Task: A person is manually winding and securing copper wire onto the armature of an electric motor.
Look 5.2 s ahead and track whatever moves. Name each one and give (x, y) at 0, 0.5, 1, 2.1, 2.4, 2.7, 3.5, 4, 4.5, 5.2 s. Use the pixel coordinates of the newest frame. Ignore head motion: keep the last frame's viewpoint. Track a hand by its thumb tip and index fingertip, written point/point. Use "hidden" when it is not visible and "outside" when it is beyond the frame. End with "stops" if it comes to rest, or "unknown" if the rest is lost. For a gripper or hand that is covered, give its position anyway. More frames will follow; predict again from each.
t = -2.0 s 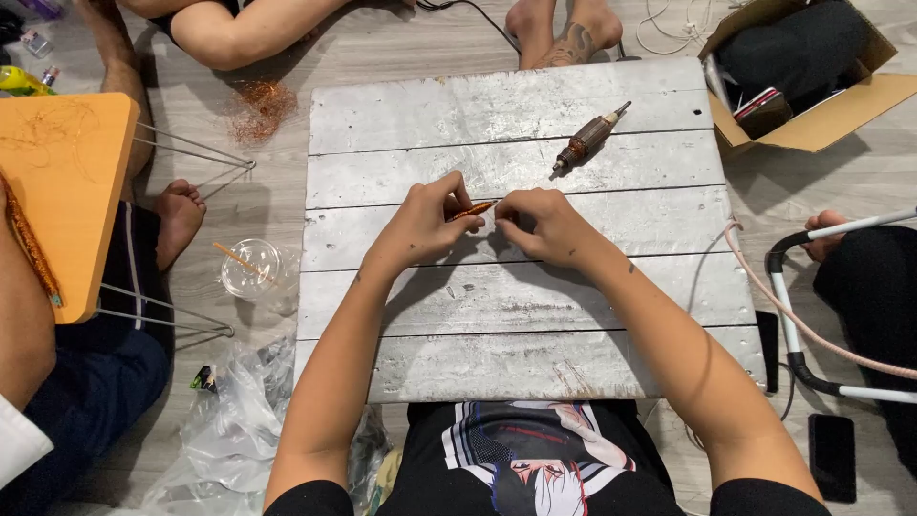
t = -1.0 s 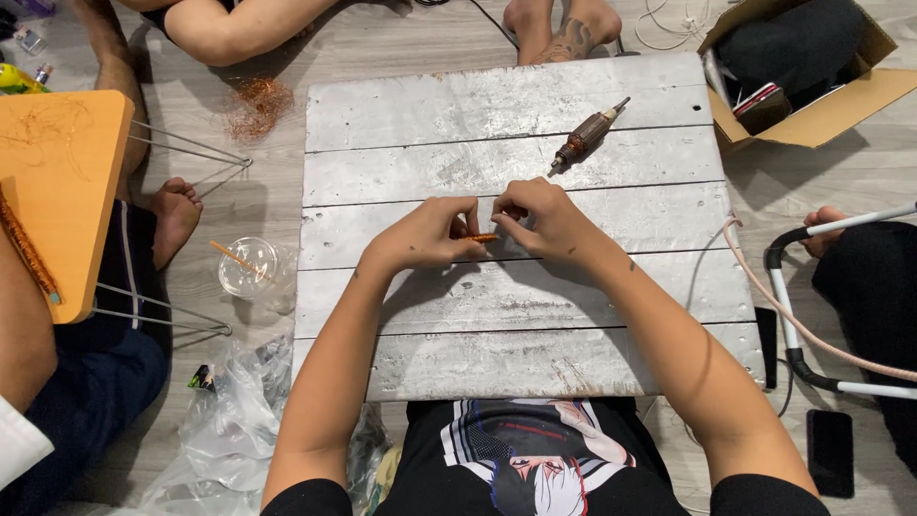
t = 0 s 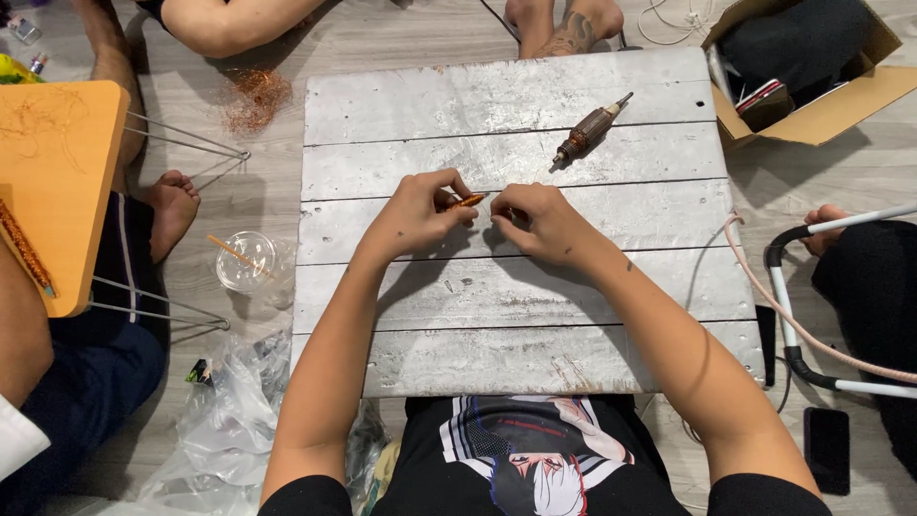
pencil wrapped in copper wire: (450, 209) (456, 213) (462, 231) (462, 212) (460, 212) (464, 230) (461, 231) (465, 232) (457, 225) (461, 241)
left hand: (470, 216)/(467, 205) (472, 221)/(472, 214) (480, 242)/(482, 233) (484, 216)/(482, 208) (481, 217)/(482, 211) (492, 236)/(493, 232) (488, 236)/(487, 235) (487, 237)/(492, 238) (480, 230)/(483, 231) (484, 246)/(484, 250)
right hand: (497, 220)/(492, 216) (492, 223)/(491, 218) (501, 209)/(499, 207) (500, 219)/(502, 217) (507, 212)/(502, 207) (507, 202)/(505, 199) (504, 209)/(502, 209) (506, 204)/(501, 201) (501, 220)/(494, 217) (500, 216)/(498, 213)

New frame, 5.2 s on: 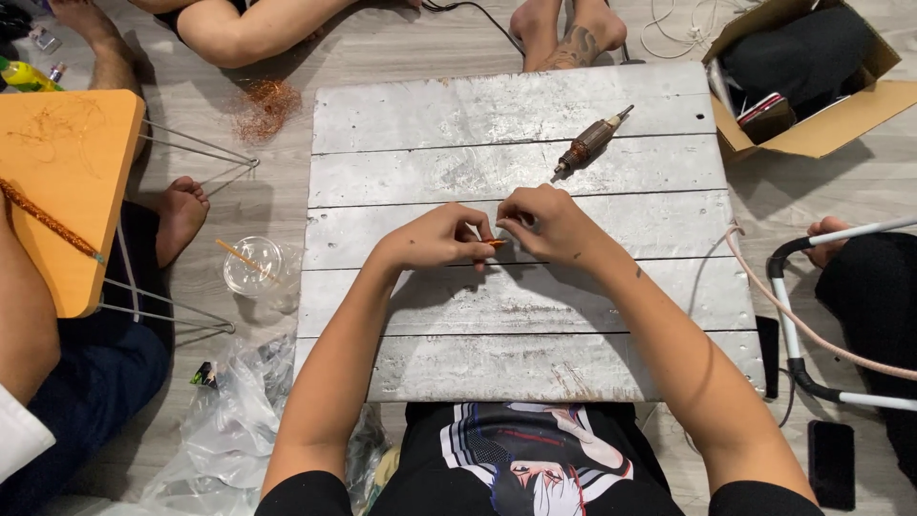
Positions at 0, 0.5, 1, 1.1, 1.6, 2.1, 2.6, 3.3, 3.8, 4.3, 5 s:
pencil wrapped in copper wire: (466, 245) (463, 228) (462, 220) (462, 223) (461, 222) (456, 204) (390, 165) (347, 148) (371, 163) (383, 174) (465, 209)
left hand: (488, 250)/(489, 254) (483, 234)/(485, 235) (481, 228)/(483, 228) (484, 232)/(484, 234) (482, 227)/(486, 229) (479, 203)/(485, 205) (418, 159)/(420, 155) (361, 131)/(378, 136) (395, 154)/(407, 158) (409, 168)/(420, 171) (486, 212)/(494, 216)
right hand: (505, 220)/(502, 218) (505, 229)/(499, 223) (502, 235)/(496, 229) (506, 227)/(498, 222) (499, 232)/(497, 224) (511, 217)/(502, 206) (606, 160)/(575, 132) (577, 152)/(593, 118) (581, 163)/(571, 132) (579, 151)/(571, 118) (506, 213)/(505, 213)

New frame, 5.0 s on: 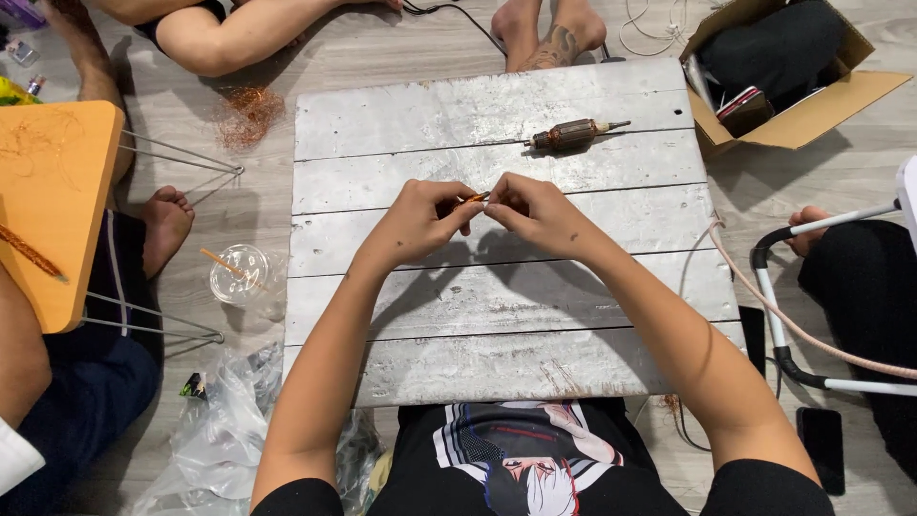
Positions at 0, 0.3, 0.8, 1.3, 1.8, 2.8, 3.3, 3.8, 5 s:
electric motor armature: (572, 135) (572, 135) (572, 135) (572, 135) (572, 135) (572, 135) (573, 137) (576, 146) (601, 171)
pencil wrapped in copper wire: (451, 205) (457, 228) (455, 223) (452, 222) (460, 236) (464, 216) (461, 211) (396, 169) (329, 140)
left hand: (472, 207)/(480, 212) (474, 235)/(479, 241) (471, 229)/(483, 236) (471, 225)/(473, 226) (487, 235)/(483, 238) (482, 219)/(480, 219) (484, 207)/(474, 209) (414, 158)/(407, 162) (336, 126)/(338, 132)
right hand: (493, 208)/(492, 208) (494, 228)/(494, 232) (495, 219)/(494, 216) (501, 234)/(495, 228) (501, 215)/(501, 212) (502, 229)/(501, 223) (568, 157)/(562, 115) (576, 166)/(563, 133) (586, 187)/(590, 158)

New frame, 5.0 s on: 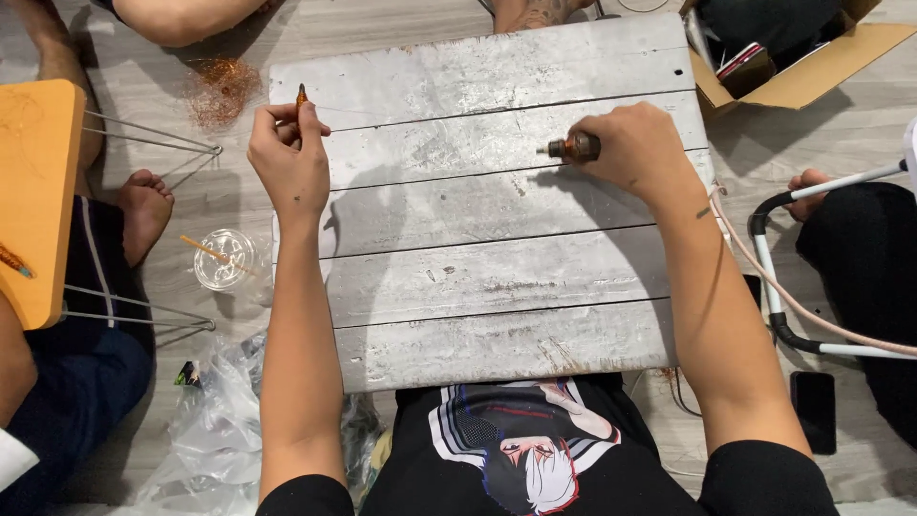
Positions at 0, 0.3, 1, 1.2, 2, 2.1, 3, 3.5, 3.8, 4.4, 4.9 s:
electric motor armature: (592, 148) (580, 128) (562, 121) (562, 121) stops
pencil wrapped in copper wire: (298, 123) (291, 121) (447, 219) (497, 288) (442, 213) (435, 211) (444, 222) (454, 233) (438, 197) (439, 197) (445, 193)
left hand: (305, 108)/(307, 114) (303, 103)/(301, 115) (480, 225)/(477, 224) (530, 306)/(528, 298) (469, 215)/(464, 218) (459, 211)/(454, 213) (467, 230)/(467, 231) (477, 239)/(473, 235) (459, 199)/(455, 197) (459, 202)/(454, 197) (468, 195)/(464, 192)
right hand: (576, 164)/(580, 133) (563, 145)/(589, 102) (537, 138)/(556, 108) (537, 138)/(554, 104) (496, 199)/(474, 142) (480, 218)/(462, 160) (480, 210)/(479, 203) (484, 191)/(486, 187) (482, 222)/(481, 220) (481, 214)/(478, 209) (479, 200)/(481, 196)

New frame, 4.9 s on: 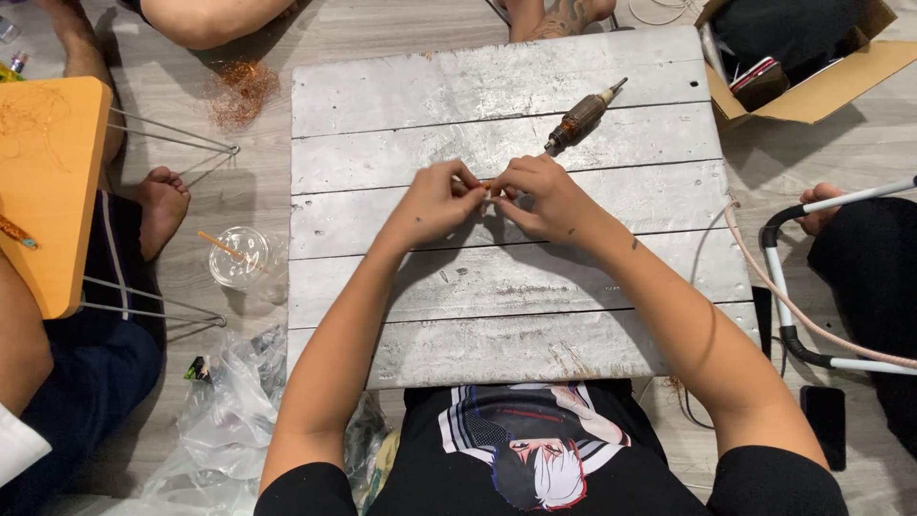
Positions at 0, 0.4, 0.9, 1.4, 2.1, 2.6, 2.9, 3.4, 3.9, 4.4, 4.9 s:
pencil wrapped in copper wire: (460, 193) (463, 214) (459, 195) (465, 201) (456, 185) (461, 206) (449, 194) (464, 217) (471, 225) (469, 192) (474, 193)
left hand: (483, 196)/(479, 194) (489, 221)/(490, 211) (477, 200)/(476, 191) (491, 209)/(483, 205) (483, 186)/(481, 184) (485, 211)/(478, 209) (468, 206)/(464, 192) (492, 224)/(485, 212) (492, 243)/(490, 223) (491, 204)/(481, 189) (499, 197)/(488, 186)

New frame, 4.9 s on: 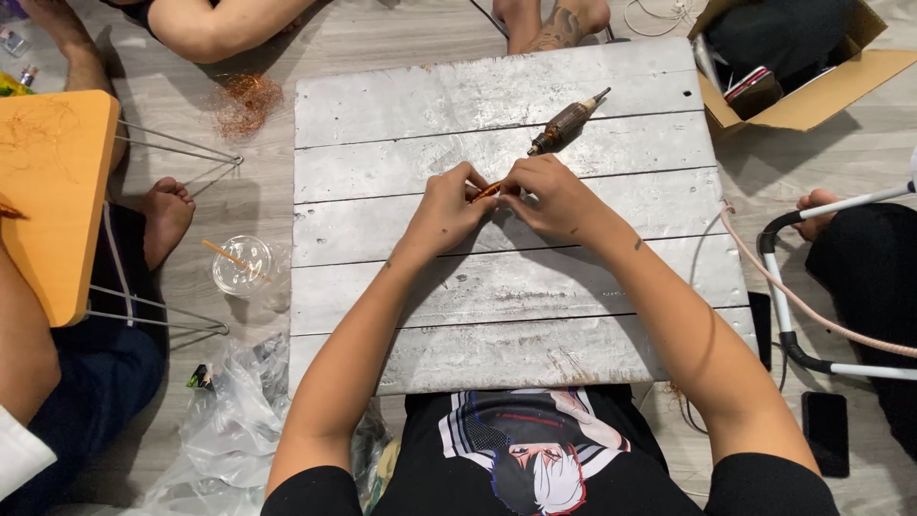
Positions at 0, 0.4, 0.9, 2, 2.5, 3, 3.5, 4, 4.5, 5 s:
electric motor armature: (566, 125) (566, 125) (566, 125) (559, 136) (560, 135) (553, 148) (575, 124) (572, 142) (565, 142) (605, 109)
pencil wrapped in copper wire: (471, 198) (471, 189) (479, 217) (478, 183) (474, 194) (430, 169) (441, 177) (394, 151) (366, 133) (366, 135)
left hand: (496, 202)/(485, 191) (499, 190)/(491, 179) (510, 221)/(505, 211) (515, 170)/(513, 164) (522, 189)/(509, 190) (472, 149)/(464, 138) (486, 163)/(480, 152) (428, 127)/(427, 124) (390, 106)/(388, 103) (392, 108)/(391, 103)
right hand: (504, 199)/(507, 196) (510, 191)/(505, 185) (522, 182)/(517, 180) (549, 162)/(543, 157) (555, 148)/(554, 119) (550, 162)/(544, 130) (559, 133)/(576, 108) (556, 154)/(559, 117) (563, 153)/(556, 125) (622, 101)/(600, 112)

